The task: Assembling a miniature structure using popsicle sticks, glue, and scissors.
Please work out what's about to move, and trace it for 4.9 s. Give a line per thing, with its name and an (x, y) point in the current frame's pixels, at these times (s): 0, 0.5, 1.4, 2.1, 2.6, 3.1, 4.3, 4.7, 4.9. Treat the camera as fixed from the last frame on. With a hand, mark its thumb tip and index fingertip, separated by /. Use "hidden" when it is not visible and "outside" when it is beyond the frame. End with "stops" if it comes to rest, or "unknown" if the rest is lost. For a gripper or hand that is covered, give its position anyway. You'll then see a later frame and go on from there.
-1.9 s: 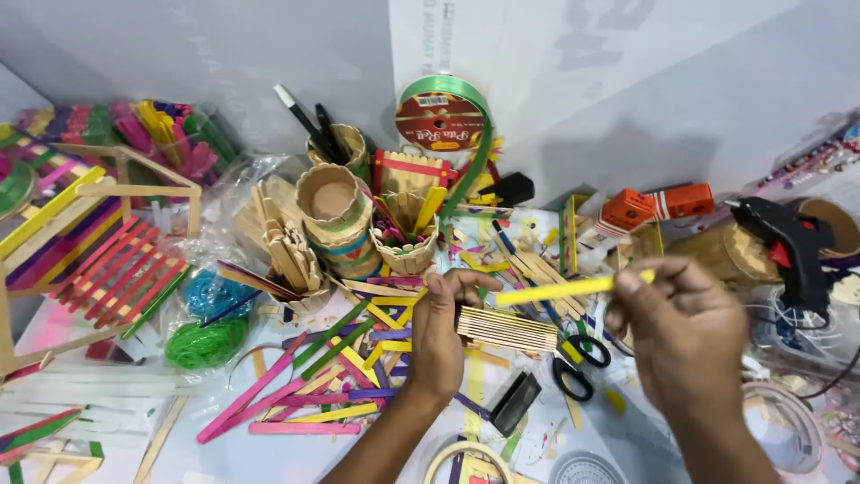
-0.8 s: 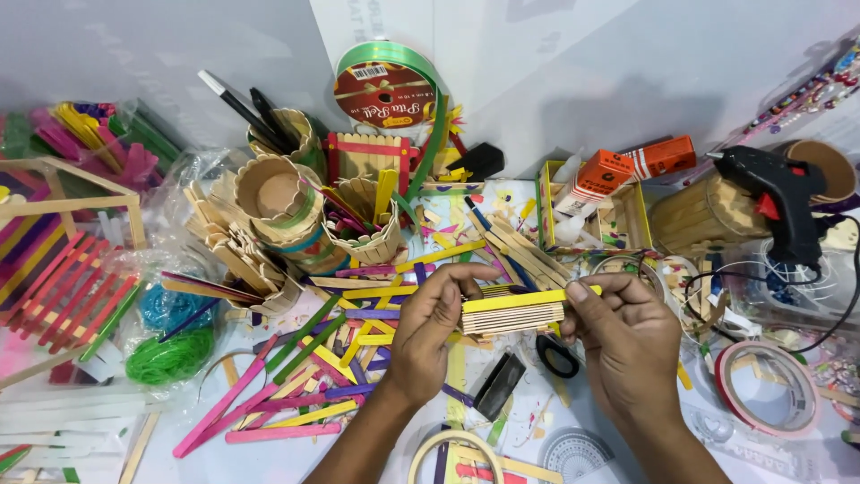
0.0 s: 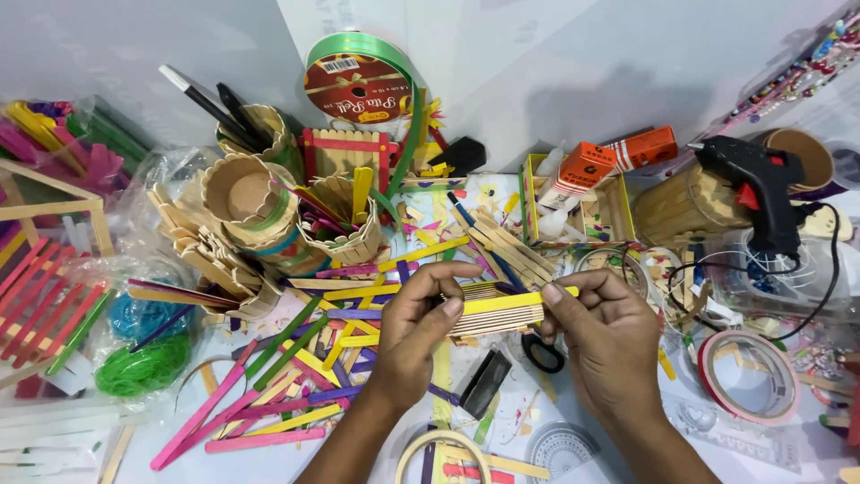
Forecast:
square popsicle stick frame with yellow and purple edges: (496, 309) (496, 312) (486, 317) (532, 242) (517, 234) (504, 238) stops
long yellow popsicle stick: (512, 301) (512, 304) (511, 322) (510, 309) (501, 302) (503, 297) (513, 292) stops
left hand: (455, 301)/(476, 271) (458, 303)/(475, 300) (459, 306)/(474, 306) (468, 293)/(451, 245) (455, 287)/(439, 246) (453, 285)/(437, 248) (460, 292)/(452, 263) stops
right hand: (548, 292)/(559, 288) (536, 303)/(521, 295) (525, 335)/(526, 323) (531, 340)/(539, 334) (523, 327)/(526, 320) (515, 317)/(520, 310) (528, 303)/(530, 279) stops

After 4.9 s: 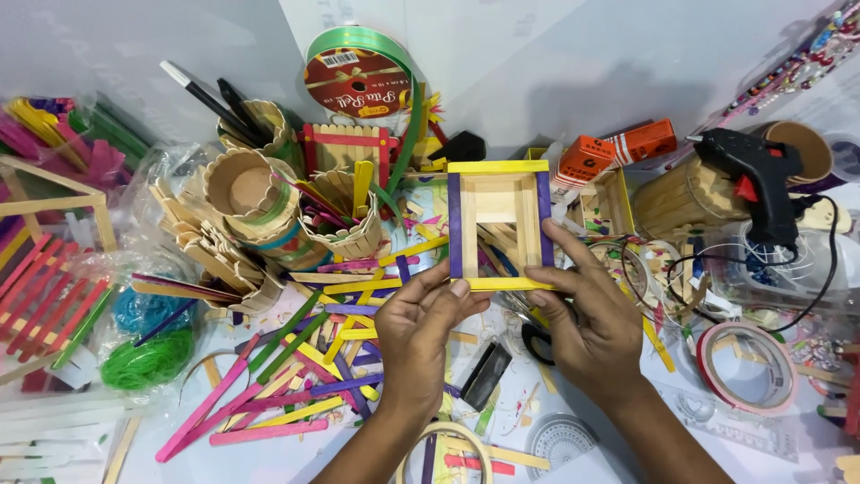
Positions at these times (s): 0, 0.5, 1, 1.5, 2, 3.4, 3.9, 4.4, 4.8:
square popsicle stick frame with yellow and purple edges: (500, 226) (500, 228) (499, 228) (515, 224) (509, 229) (496, 227) (496, 227) (511, 243) (526, 264)
long yellow popsicle stick: (516, 284) (517, 285) (514, 286) (528, 286) (525, 296) (518, 299) (517, 298) (522, 300) (524, 323)
left hand: (465, 287)/(455, 261) (463, 285)/(455, 264) (459, 285)/(454, 266) (463, 294)/(466, 266) (481, 297)/(486, 284) (447, 291)/(473, 284) (454, 290)/(475, 281) (471, 291)/(482, 277) (480, 308)/(488, 293)
right hand: (530, 292)/(532, 270) (532, 292)/(532, 271) (531, 293)/(530, 272) (548, 293)/(548, 274) (548, 299)/(543, 282) (565, 295)/(547, 283) (557, 295)/(548, 280) (542, 308)/(540, 289) (538, 332)/(539, 309)

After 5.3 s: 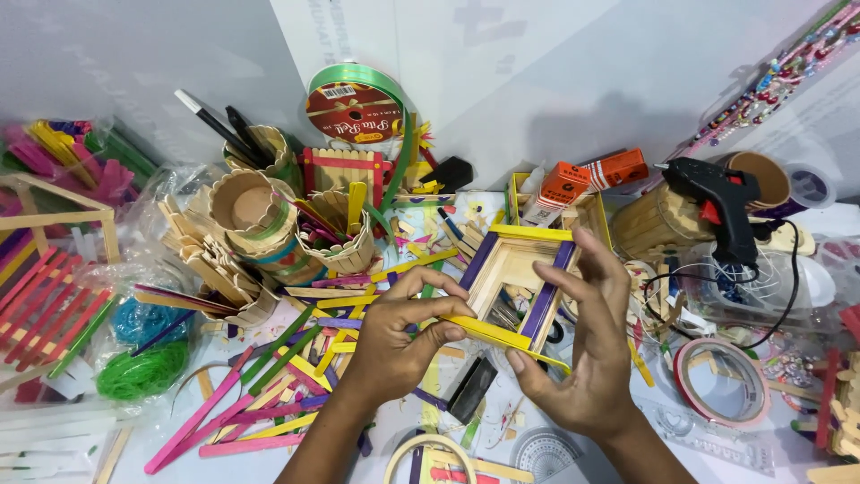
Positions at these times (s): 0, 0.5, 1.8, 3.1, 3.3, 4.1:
square popsicle stick frame with yellow and purple edges: (515, 288) (523, 294) (505, 332) (522, 303) (519, 305) (514, 306)
long yellow popsicle stick: (509, 343) (513, 349) (531, 383) (547, 335) (543, 336) (536, 334)
left hand: (466, 324)/(475, 314) (471, 332)/(480, 321) (476, 407)/(470, 257) (501, 352)/(489, 338) stops
right hand: (514, 347)/(538, 267) (518, 353)/(558, 265) (530, 381)/(548, 250) (550, 336)/(566, 247) (546, 338)/(556, 250) (540, 336)/(548, 252)

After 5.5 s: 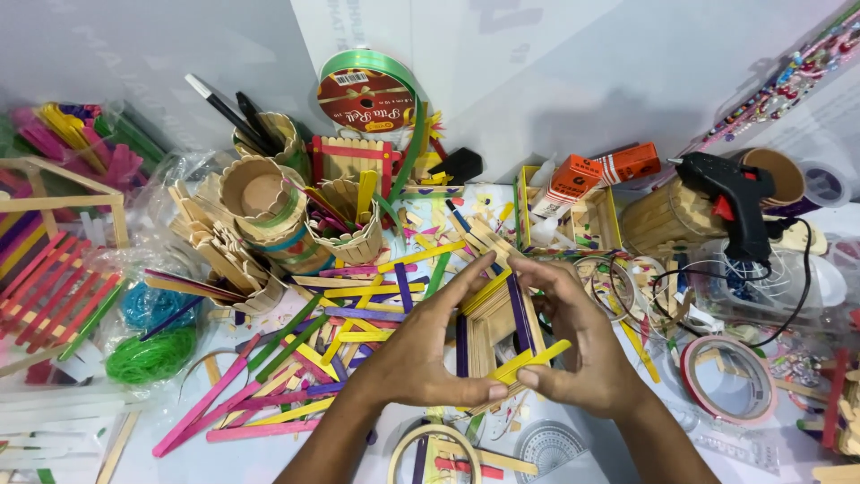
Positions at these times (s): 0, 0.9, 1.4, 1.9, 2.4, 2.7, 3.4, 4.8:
square popsicle stick frame with yellow and purple edges: (500, 333) (462, 338) (486, 332) (491, 324) (510, 307) (508, 305) (508, 276) (503, 207)
long yellow popsicle stick: (532, 363) (446, 372) (499, 361) (517, 322) (537, 303) (536, 301) (542, 260) (568, 181)
left hand: (503, 391)/(493, 251) (430, 395)/(465, 245) (480, 382)/(471, 233) (502, 355)/(465, 239) (492, 356)/(468, 242) (495, 349)/(467, 243) (487, 324)/(442, 234) (490, 317)/(465, 237)
right hand: (522, 367)/(515, 263) (591, 322)/(564, 233) (505, 401)/(524, 252) (508, 335)/(502, 258) (533, 300)/(528, 249) (532, 300)/(526, 249) (536, 258)/(504, 226) (587, 169)/(502, 185)

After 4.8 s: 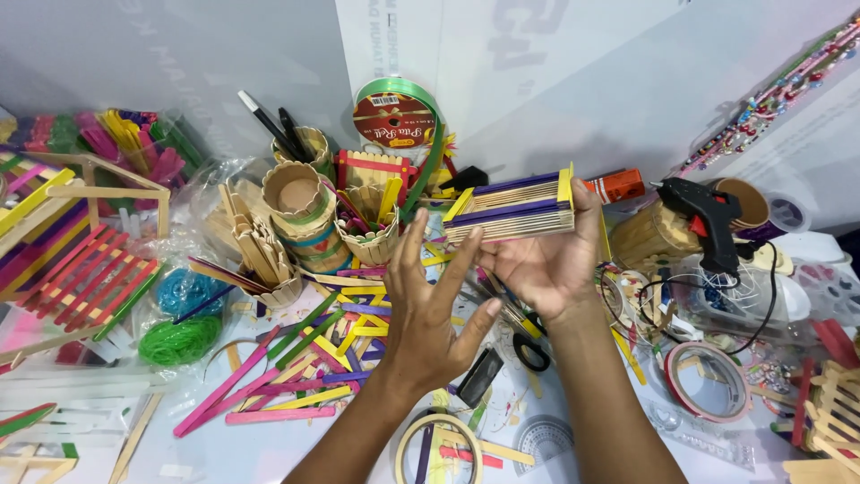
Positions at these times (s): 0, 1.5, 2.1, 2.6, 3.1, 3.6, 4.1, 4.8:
square popsicle stick frame with yellow and purple edges: (511, 208) (493, 212) (477, 263) (469, 255) (475, 259) (471, 287) (466, 334) (449, 354)
long yellow popsicle stick: (566, 186) (544, 189) (520, 308) (509, 300) (533, 399) stops
left hand: (497, 301)/(479, 230) (481, 288)/(470, 226) (466, 279)/(452, 244) (474, 276)/(410, 218) (473, 281)/(420, 225) (465, 298)/(425, 234) (457, 337)/(449, 285) (444, 348)/(444, 301)
right hand: (581, 178)/(510, 191) (549, 183)/(496, 190) (506, 320)/(503, 222) (514, 291)/(516, 256) (525, 339)/(522, 317) (506, 329)/(499, 315) (492, 368)/(492, 370) (489, 266)/(492, 252)

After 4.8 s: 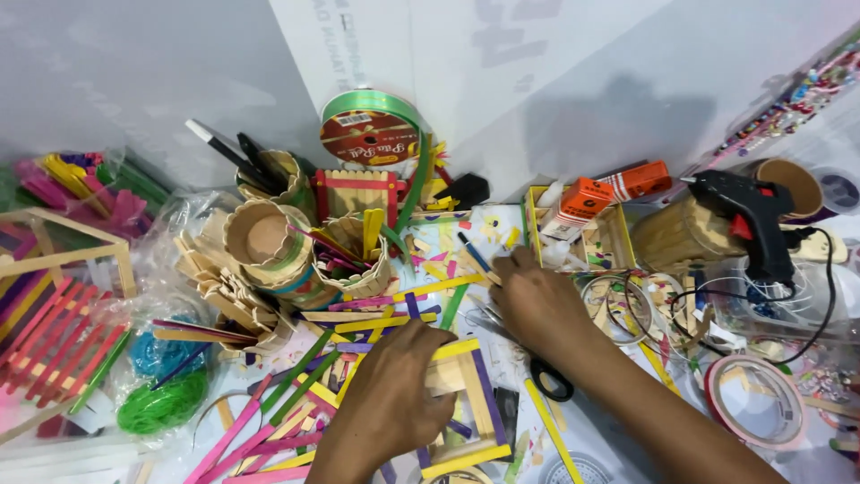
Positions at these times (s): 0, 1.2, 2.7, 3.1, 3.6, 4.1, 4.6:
square popsicle stick frame with yellow and purple edges: (457, 410) (451, 395) (451, 394) (451, 394) (451, 394) (457, 386) (455, 386)
plain wooden popsicle stick: hidden hidden (487, 258) (461, 319) (468, 322) (535, 300) (552, 305)
left hand: (452, 394)/(449, 336) (453, 380)/(450, 308) (426, 326)/(420, 292) (436, 326)/(449, 332) (448, 327)/(454, 336) (442, 343)/(396, 311) (429, 353)/(417, 312)
right hand: (497, 287)/(498, 269) (493, 268)/(491, 278) (500, 256)/(492, 247) (465, 328)/(456, 317) (477, 326)/(468, 329) (560, 300)/(553, 314) (580, 314)/(567, 321)

